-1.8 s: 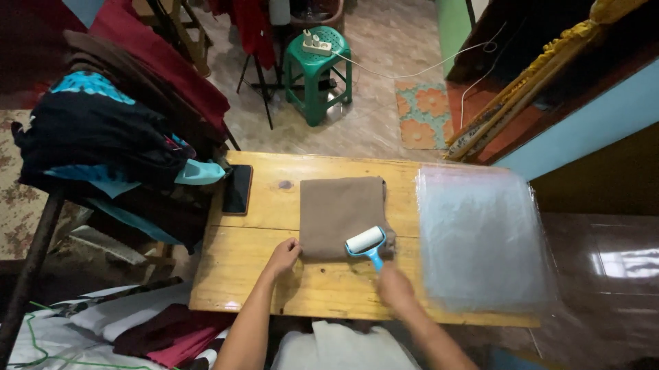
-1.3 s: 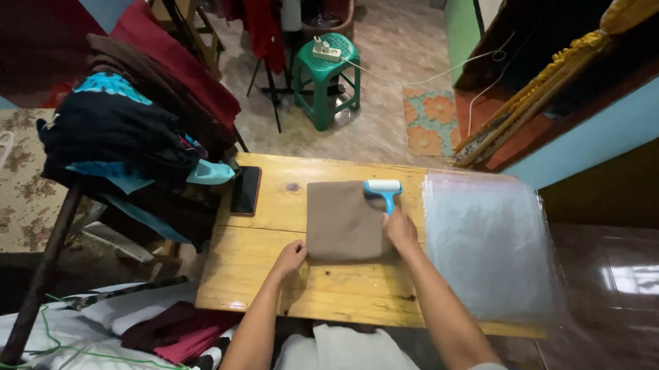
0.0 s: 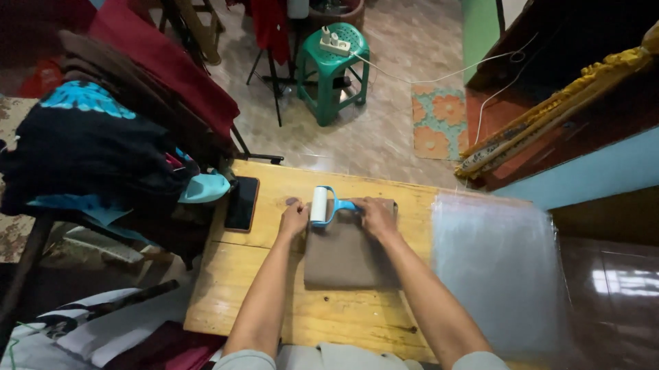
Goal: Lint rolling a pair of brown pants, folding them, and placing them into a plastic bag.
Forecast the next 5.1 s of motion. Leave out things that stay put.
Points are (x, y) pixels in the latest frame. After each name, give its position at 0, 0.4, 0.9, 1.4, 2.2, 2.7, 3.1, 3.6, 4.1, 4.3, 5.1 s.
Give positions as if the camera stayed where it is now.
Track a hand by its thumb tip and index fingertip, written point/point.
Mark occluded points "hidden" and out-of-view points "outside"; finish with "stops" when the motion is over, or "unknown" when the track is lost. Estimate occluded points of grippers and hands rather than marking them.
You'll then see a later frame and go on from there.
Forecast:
blue lint roller: (329, 206) (390, 206) (332, 208) (373, 212) (386, 250) (371, 283) (432, 261) (432, 276) stops
folded brown pants: (349, 246) (349, 246) (349, 246) (349, 246) (349, 246) (349, 246) (349, 246) (349, 246) (349, 248) (357, 269) (348, 255)
left hand: (307, 207)/(306, 212) (308, 208)/(308, 212) (305, 208)/(304, 211) (305, 207)/(305, 211) (306, 208)/(305, 209) (308, 244)/(302, 239) (332, 298)/(326, 269) (315, 287)/(323, 271) (312, 284)/(317, 269) (311, 272)/(312, 252) (333, 300)/(332, 268)
right hand: (360, 213)/(351, 204) (419, 215)/(411, 202) (359, 218)/(358, 201) (405, 220)/(396, 208) (416, 257)/(410, 246) (398, 281)/(388, 267) (424, 283)/(435, 274) (379, 294)/(377, 273) (392, 284)/(390, 274) (409, 274)/(408, 264) (362, 305)/(360, 277)

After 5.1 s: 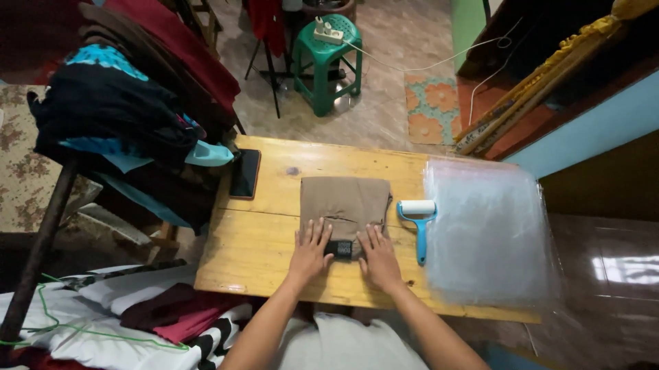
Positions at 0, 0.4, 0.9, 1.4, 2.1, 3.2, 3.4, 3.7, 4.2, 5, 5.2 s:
blue lint roller: (419, 220) (418, 216) (362, 190) (323, 191) (345, 218) (280, 233) (248, 233) (242, 232) (248, 235) stops
left hand: (333, 256)/(331, 227) (343, 269)/(349, 238) (325, 258)/(342, 242) (323, 254)/(341, 243) (323, 252)/(336, 245) (287, 245)/(280, 241) (255, 246)/(249, 244) (249, 242)/(227, 245) (373, 235)/(377, 227) (469, 246)/(471, 244) (471, 242)/(472, 241)
right hand: (360, 260)/(358, 234) (414, 237)/(426, 230) (380, 206)/(381, 193) (345, 196)/(341, 186) (371, 225)/(369, 214) (291, 283)/(286, 259) (289, 284)/(284, 268) (323, 265)/(321, 256) (423, 245)/(422, 241) (482, 241)/(496, 228) (480, 241)/(484, 233)

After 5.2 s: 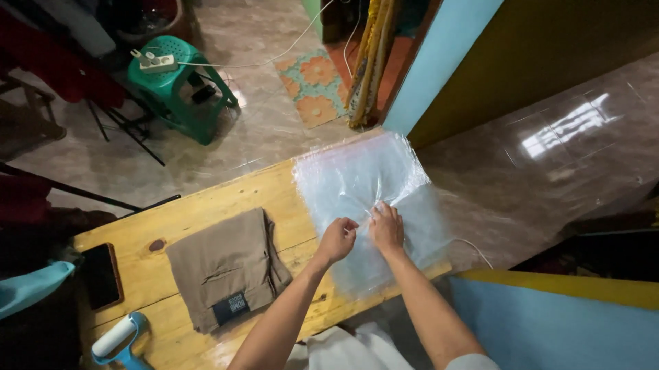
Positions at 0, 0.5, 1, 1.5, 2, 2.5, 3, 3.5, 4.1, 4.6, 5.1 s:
clear plastic bag: (371, 208) (367, 209) (320, 223) (244, 262) (230, 265) (226, 259) (225, 272) (225, 272) (214, 282) (219, 276) (209, 288)
left hand: (355, 231)/(357, 228) (337, 222)/(322, 208) (288, 213)/(287, 212) (207, 270)/(205, 259) (172, 225)/(168, 209) (206, 269)/(191, 258) (189, 299)/(153, 300) (168, 286)/(158, 273) (261, 272)/(258, 271) (237, 270)/(234, 269) (242, 286)/(237, 283)
right hand: (370, 219)/(373, 208) (369, 209)/(369, 208) (322, 210)/(323, 210) (292, 224)/(293, 219) (282, 242)/(287, 225) (276, 240)/(280, 229) (271, 235)/(278, 230) (285, 247)/(288, 248) (255, 284)/(256, 284) (291, 272)/(300, 268) (224, 298)/(211, 268)

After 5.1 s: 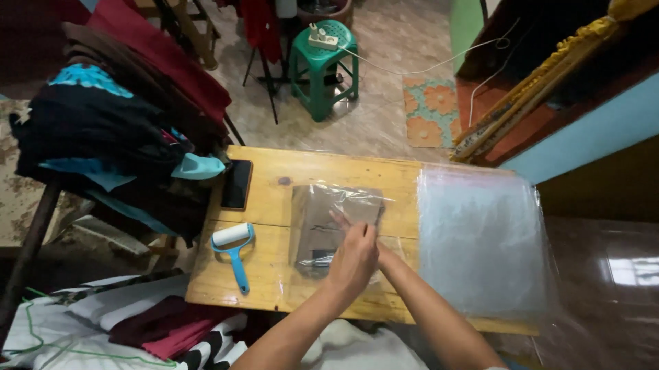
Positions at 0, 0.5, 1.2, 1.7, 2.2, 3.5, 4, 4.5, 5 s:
folded brown pants: (332, 226) (332, 226) (332, 226) (332, 226) (341, 231) (485, 274) (436, 247) (401, 251) (403, 241)
clear plastic bag: (335, 234) (328, 216) (326, 214) (321, 235) (318, 234) (342, 199) (345, 196) (327, 197) (322, 194)
left hand: (370, 245)/(369, 240) (330, 257)/(346, 249) (328, 259)/(346, 243) (297, 223)/(306, 224) (290, 225)/(306, 212) (378, 215)/(400, 194) (380, 231)/(402, 203) (372, 238)/(381, 217) (346, 253)/(344, 224)
right hand: (335, 249)/(334, 220) (310, 227)/(307, 199) (319, 232)/(327, 192) (368, 230)/(353, 243) (340, 237)/(371, 235) (507, 278)/(529, 281) (453, 255)/(463, 251) (403, 258)/(419, 267) (406, 245)/(425, 256)

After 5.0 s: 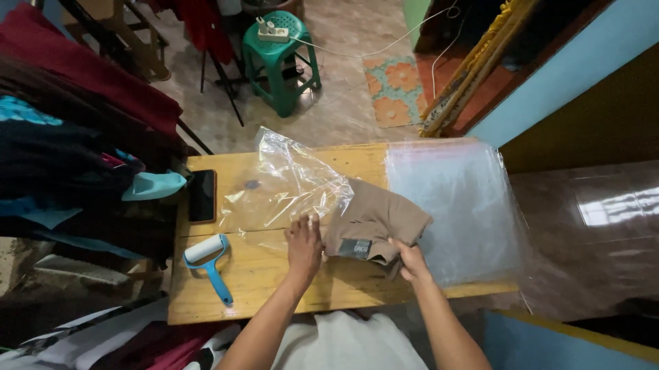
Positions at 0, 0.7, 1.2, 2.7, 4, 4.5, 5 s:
folded brown pants: (375, 224) (367, 223) (360, 219) (353, 226) (360, 235) (343, 231) (340, 211)
clear plastic bag: (288, 191) (285, 198) (279, 204) (276, 196) (284, 196) (278, 203) (274, 199)
left hand: (322, 246)/(315, 217) (317, 252)/(311, 234) (314, 258)/(310, 232) (338, 193)/(334, 185) (355, 201)/(357, 194) (308, 265)/(294, 250) (314, 258)/(313, 249)
right hand: (376, 228)/(399, 235) (378, 237)/(372, 241) (366, 228)/(368, 234) (354, 218)/(368, 232) (359, 234)/(372, 243) (358, 243)/(367, 240) (344, 219)/(354, 227)

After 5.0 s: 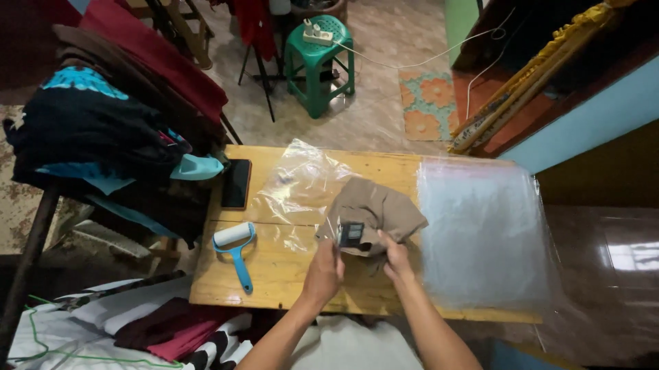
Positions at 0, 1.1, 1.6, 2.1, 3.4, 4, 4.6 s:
folded brown pants: (371, 216) (365, 226) (362, 222) (371, 228) (376, 206) (369, 193) (357, 204)
clear plastic bag: (307, 195) (312, 202) (315, 215) (323, 216) (381, 196) (370, 209) (359, 206)
left hand: (338, 258)/(339, 250) (331, 264)/(325, 273) (362, 278)/(357, 287) (364, 216)/(360, 221) (400, 252)/(394, 219) (367, 276)/(364, 278) (355, 265)/(349, 276)
right hand: (373, 224)/(379, 234) (366, 255)/(362, 255) (369, 253)/(367, 256) (356, 245)/(376, 251) (382, 229)/(378, 237) (376, 217)/(375, 201) (377, 219)/(371, 218)

